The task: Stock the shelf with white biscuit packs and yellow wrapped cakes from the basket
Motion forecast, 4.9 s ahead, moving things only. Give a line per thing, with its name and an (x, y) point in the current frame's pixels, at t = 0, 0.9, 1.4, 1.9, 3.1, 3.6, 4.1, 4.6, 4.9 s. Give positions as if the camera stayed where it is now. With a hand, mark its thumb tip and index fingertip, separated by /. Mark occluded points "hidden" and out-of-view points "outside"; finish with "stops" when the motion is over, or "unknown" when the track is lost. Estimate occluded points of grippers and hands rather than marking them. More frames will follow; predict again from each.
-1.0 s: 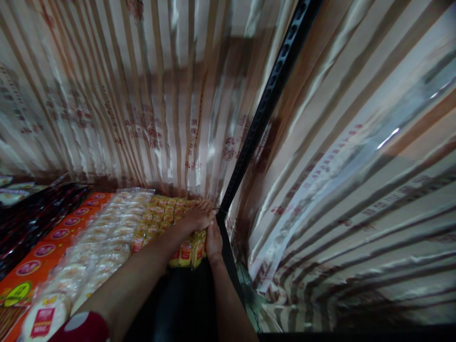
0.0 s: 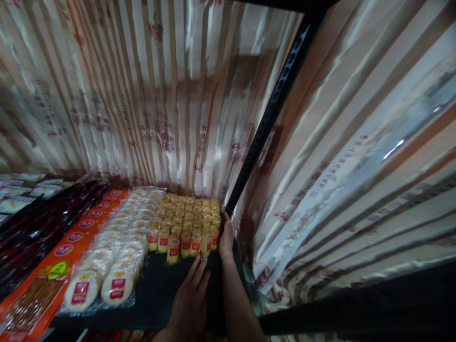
left hand: (195, 292)/(210, 274) (197, 272)/(205, 254) (200, 270)/(206, 252) (197, 275)/(203, 252) (195, 272)/(202, 250) (195, 271)/(201, 249) (197, 269)/(202, 248) (197, 270)/(202, 248) (195, 274)/(203, 253)
right hand: (229, 221)/(224, 212) (219, 234)/(224, 225) (221, 234)/(222, 225) (220, 234)/(225, 224) (212, 237)/(229, 225) (209, 238)/(226, 227) (209, 237)/(225, 227) (209, 238)/(225, 228) (213, 243)/(224, 230)

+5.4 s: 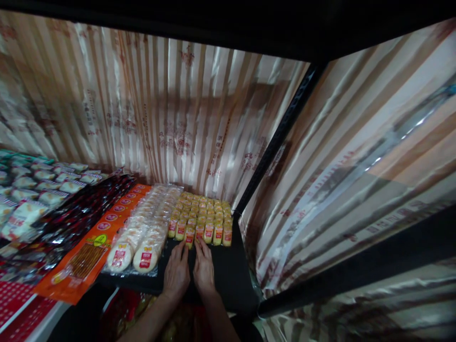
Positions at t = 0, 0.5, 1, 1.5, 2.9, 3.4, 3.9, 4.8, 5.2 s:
left hand: (181, 261)/(189, 245) (184, 255)/(191, 238) (184, 255)/(191, 237) (184, 255)/(191, 238) (204, 252)/(212, 240) (205, 252)/(212, 237) (206, 253)/(213, 239) (182, 254)/(187, 238) (183, 252)/(189, 238)
right hand: (199, 255)/(195, 239) (198, 255)/(195, 236) (197, 257)/(194, 238) (197, 255)/(194, 236) (223, 235)/(235, 229) (222, 233)/(230, 227) (226, 236)/(235, 230) (197, 246)/(194, 236) (198, 247)/(193, 236)

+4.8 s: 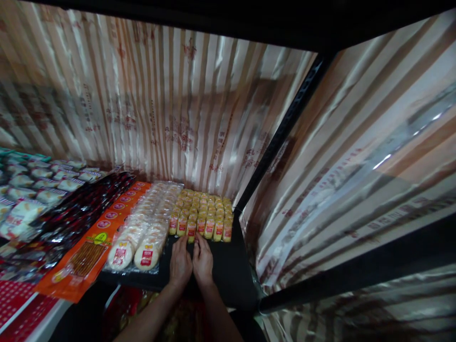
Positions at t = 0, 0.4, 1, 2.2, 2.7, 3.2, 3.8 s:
left hand: (183, 252)/(188, 236) (184, 250)/(190, 236) (188, 252)/(194, 239) (146, 314)/(150, 309) (145, 310)/(152, 308) (148, 307)/(153, 302) (165, 331)/(173, 316)
right hand: (198, 244)/(195, 234) (199, 244)/(194, 234) (218, 247)/(216, 234) unknown

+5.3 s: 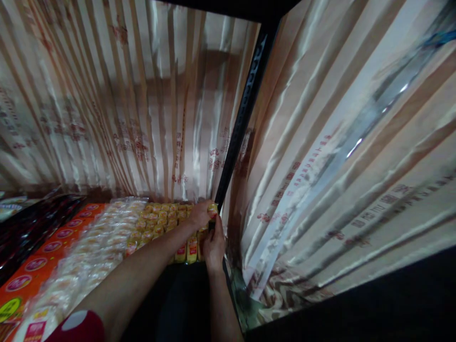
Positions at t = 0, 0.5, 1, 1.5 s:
yellow wrapped cake: (212, 209) (212, 213) (211, 217) (211, 218)
left hand: (212, 212)/(214, 205) (209, 215)/(212, 215) stops
right hand: (212, 232)/(217, 215) (210, 226)/(213, 218) (213, 225)/(211, 218) (213, 225)/(208, 220)

